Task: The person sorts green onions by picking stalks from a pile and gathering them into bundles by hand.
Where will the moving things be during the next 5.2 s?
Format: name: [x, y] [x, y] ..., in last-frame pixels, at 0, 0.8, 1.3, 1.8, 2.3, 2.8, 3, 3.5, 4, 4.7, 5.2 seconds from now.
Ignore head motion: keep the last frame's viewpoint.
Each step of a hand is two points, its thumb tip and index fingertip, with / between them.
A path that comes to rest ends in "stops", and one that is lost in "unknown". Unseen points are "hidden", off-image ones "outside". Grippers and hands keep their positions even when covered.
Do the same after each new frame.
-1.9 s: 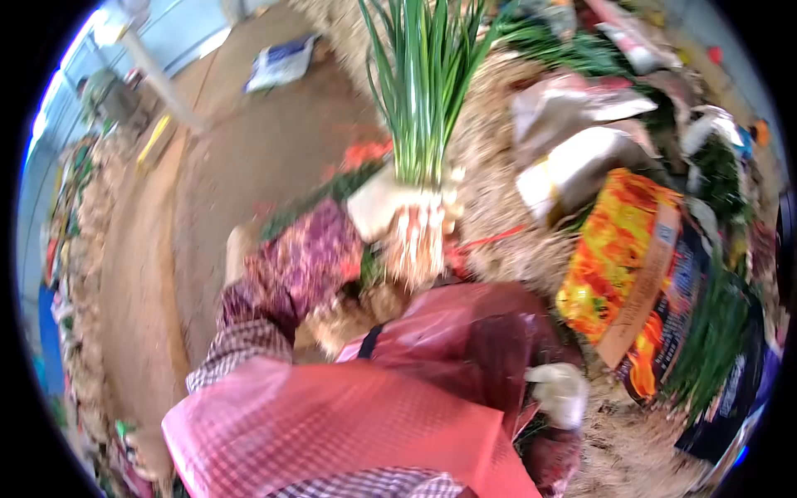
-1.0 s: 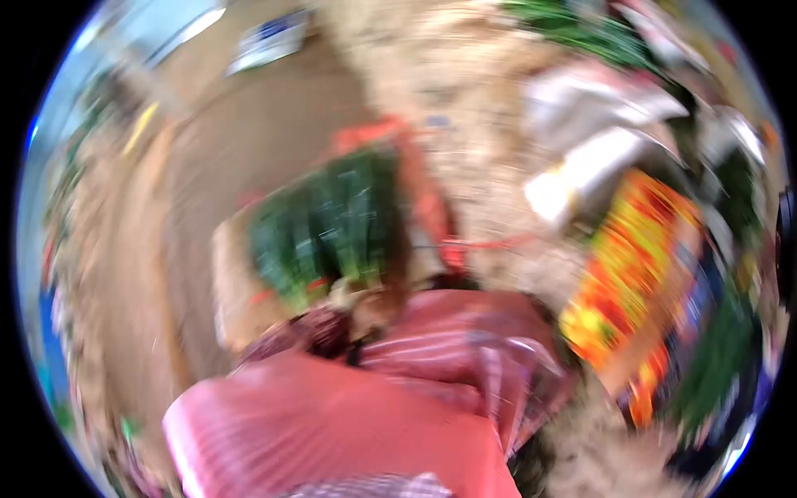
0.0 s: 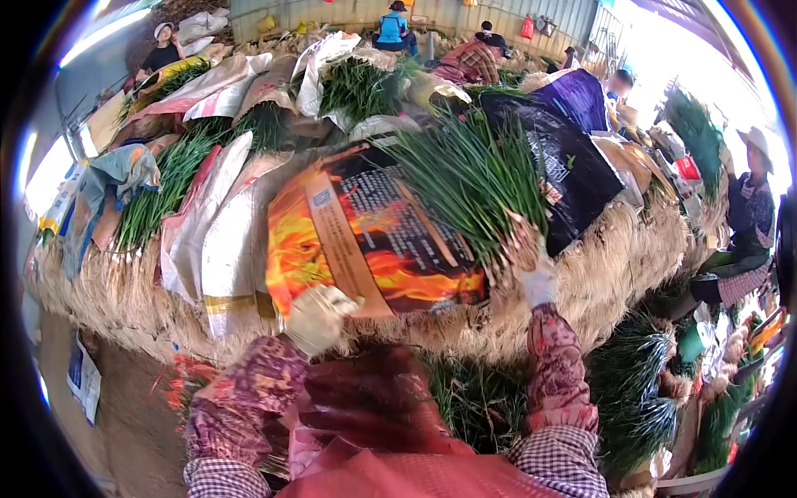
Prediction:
untied bunch of green onions: hidden hidden [375, 294] [323, 325] [296, 351] [304, 336] [317, 325] [325, 306] [317, 332] [327, 331] [319, 327]
black and orange flame-printed sack: [374, 234] [302, 283] stops
left hand: [338, 311]/[358, 303] [327, 365]/[333, 350] [402, 319]/[408, 315] [359, 377]/[368, 370] [317, 399]/[333, 394] [350, 377]/[356, 364] [366, 362]/[373, 350] [361, 350]/[365, 342] [345, 383]/[353, 376] [356, 382]/[362, 377] [340, 380]/[350, 371]
right hand: [510, 268]/[544, 236] [426, 308]/[434, 292] [402, 269]/[407, 262] [335, 354]/[343, 351] [388, 374]/[397, 380] [403, 285]/[407, 265] [398, 294]/[404, 286] [412, 272]/[406, 254] [336, 335]/[343, 340] [366, 397]/[370, 391] [469, 406]/[470, 407]

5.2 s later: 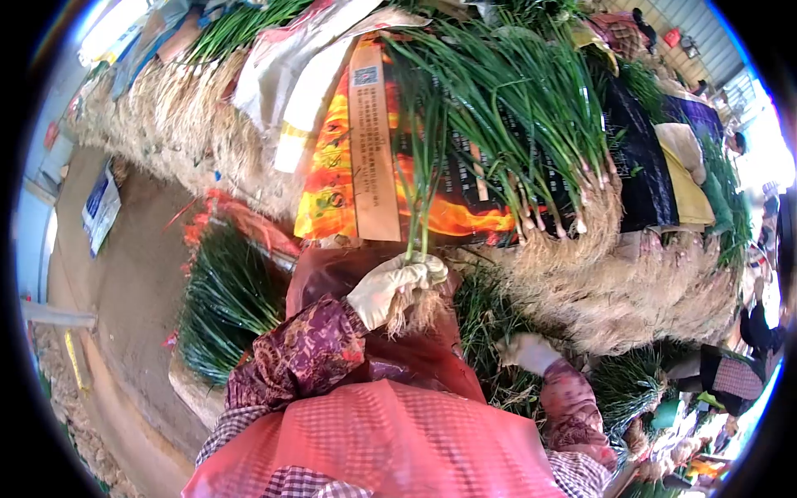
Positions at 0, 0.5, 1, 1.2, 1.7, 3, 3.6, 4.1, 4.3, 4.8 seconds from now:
untied bunch of green onions: [421, 199] [429, 185] [411, 198] [410, 195] [405, 203] [411, 200] [414, 201] [409, 206] [415, 202] [421, 194]
left hand: [419, 269]/[432, 262] [450, 256]/[460, 254] [421, 263]/[427, 261] [414, 265]/[423, 263] [409, 255]/[417, 255] [401, 248]/[412, 262] [422, 262]/[421, 254] [403, 262]/[417, 255] [416, 252]/[431, 251] [454, 258]/[457, 251]
right hand: [505, 349]/[503, 350] [498, 202]/[510, 197] [477, 207]/[470, 212] [481, 267]/[478, 268] [434, 249]/[430, 231] [419, 252]/[410, 242] [453, 239]/[455, 233] [477, 244]/[474, 250] [503, 334]/[504, 319] [452, 218]/[455, 212]

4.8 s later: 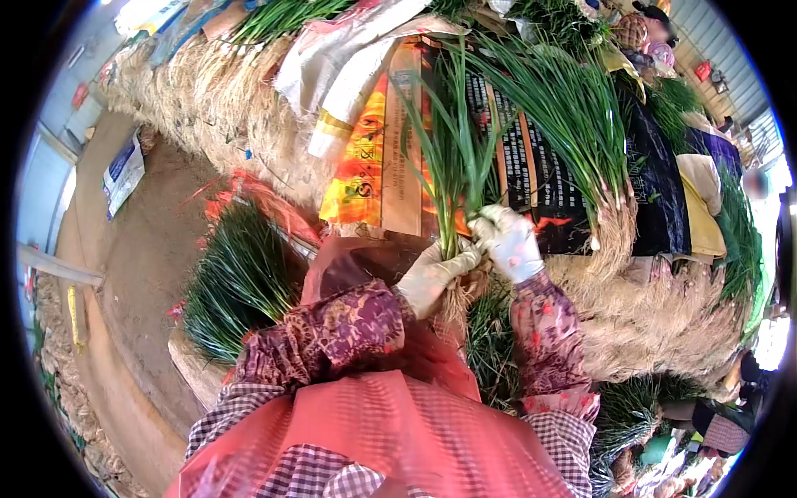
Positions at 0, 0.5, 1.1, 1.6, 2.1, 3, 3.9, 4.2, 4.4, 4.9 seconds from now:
untied bunch of green onions: [448, 193] [421, 196] [446, 177] [429, 182] [420, 186] [408, 195] [414, 184] [428, 188] [437, 189] [438, 193]
left hand: [473, 256]/[476, 250] [424, 251]/[426, 247] [453, 262]/[460, 251] [440, 247]/[438, 246] [430, 242]/[430, 240] [422, 266]/[426, 254] [422, 253]/[424, 247] [440, 250]/[441, 247] [455, 263]/[455, 261] [447, 266]/[445, 260]
right hand: [474, 219]/[478, 214] [493, 338]/[502, 342] [467, 232]/[476, 228] [446, 193]/[452, 195] [492, 346]/[500, 335] [489, 338]/[494, 333] [517, 319]/[515, 301] [488, 234]/[488, 228] [455, 238]/[462, 232] [482, 236]/[487, 235]

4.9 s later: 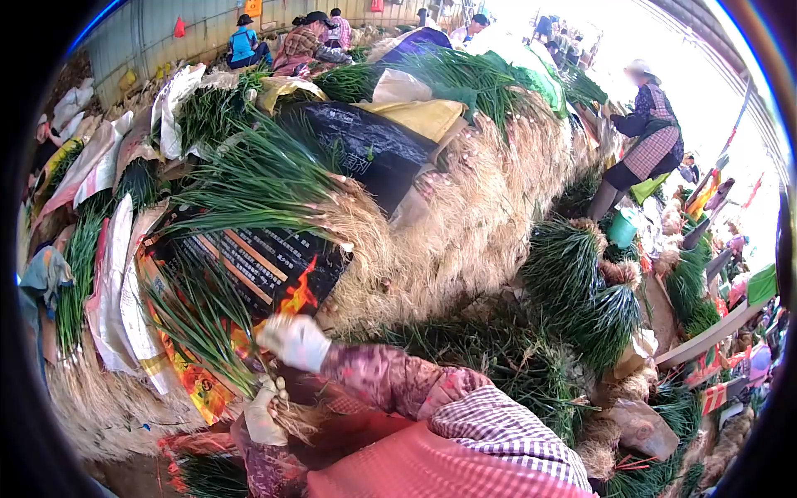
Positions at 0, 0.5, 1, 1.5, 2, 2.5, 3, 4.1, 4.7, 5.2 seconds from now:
untied bunch of green onions: [218, 351] [223, 359] [221, 355] [226, 355] [202, 363] [214, 345] [220, 329] [229, 343] [234, 349] [225, 340]
left hand: [271, 382]/[267, 379] [270, 388]/[265, 379] [265, 385]/[264, 377] [259, 395]/[262, 387] [246, 394]/[241, 381] [262, 363]/[268, 361] [273, 354]/[276, 347] [271, 379]/[273, 382] [275, 381]/[281, 370] [272, 361]/[277, 357]
right hand: [265, 343]/[267, 338] [370, 363]/[350, 347] [252, 345]/[255, 354] [255, 363]/[244, 364] [404, 360]/[404, 351] [289, 276]/[299, 276] [258, 341]/[261, 337] [275, 325]/[275, 323] [305, 330]/[306, 326] [265, 289]/[273, 284]

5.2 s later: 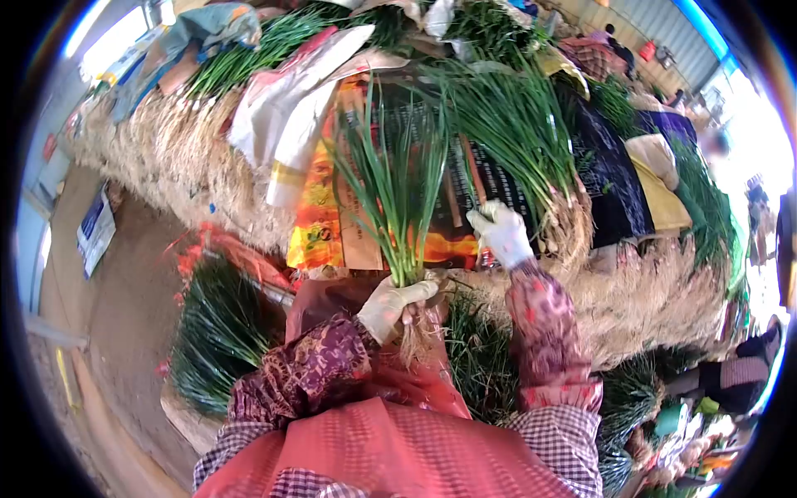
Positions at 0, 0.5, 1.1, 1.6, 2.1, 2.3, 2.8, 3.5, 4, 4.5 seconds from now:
untied bunch of green onions: [403, 224] [391, 223] [404, 223] [401, 230] [404, 222] [410, 213] [420, 212] [407, 225] [385, 234] [391, 237]
left hand: [431, 281]/[435, 280] [421, 290]/[421, 284] [441, 286]/[437, 283] [423, 288]/[427, 278] [427, 281]/[432, 271] [434, 282]/[440, 278] [438, 282]/[439, 280] [417, 298]/[427, 280] [414, 300]/[426, 285] [411, 305]/[421, 281]
right hand: [470, 215]/[476, 216] [503, 312]/[511, 311] [446, 263]/[443, 253] [464, 332]/[474, 334] [524, 264]/[532, 265] [531, 230]/[527, 224] [485, 245]/[484, 242] [483, 232]/[489, 242] [442, 255]/[445, 254] [465, 284]/[477, 277]

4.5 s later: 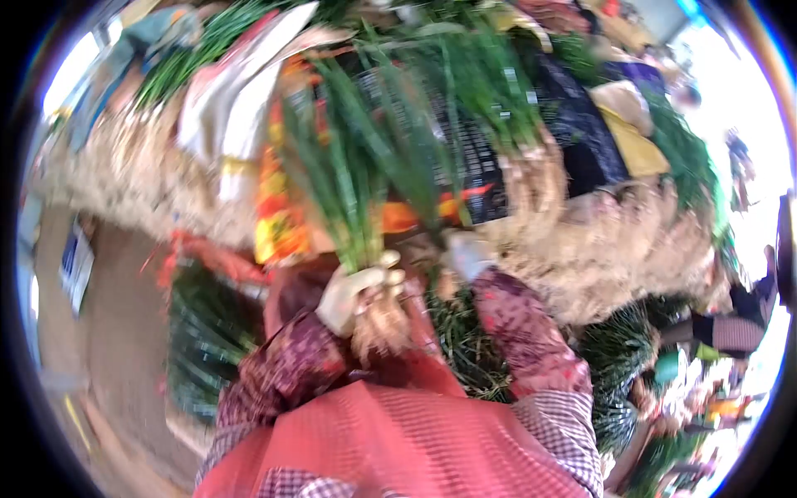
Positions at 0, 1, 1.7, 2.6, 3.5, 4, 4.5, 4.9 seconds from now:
untied bunch of green onions: [349, 212] [367, 189] [317, 190] [344, 198] [343, 204] [359, 195] [347, 208] [355, 198]
left hand: [379, 280]/[387, 253] [401, 253]/[407, 238] [363, 268]/[377, 246] [376, 267]/[392, 257] [399, 272]/[400, 267] [373, 273]/[380, 263] [364, 278]/[387, 248] [391, 276]/[400, 255]
right hand: [436, 250]/[448, 241] [416, 219]/[415, 213] [468, 143]/[460, 145] [498, 128]/[514, 140] [380, 234]/[399, 235] [412, 191]/[406, 195] [492, 349]/[492, 347] [485, 146]/[494, 128]

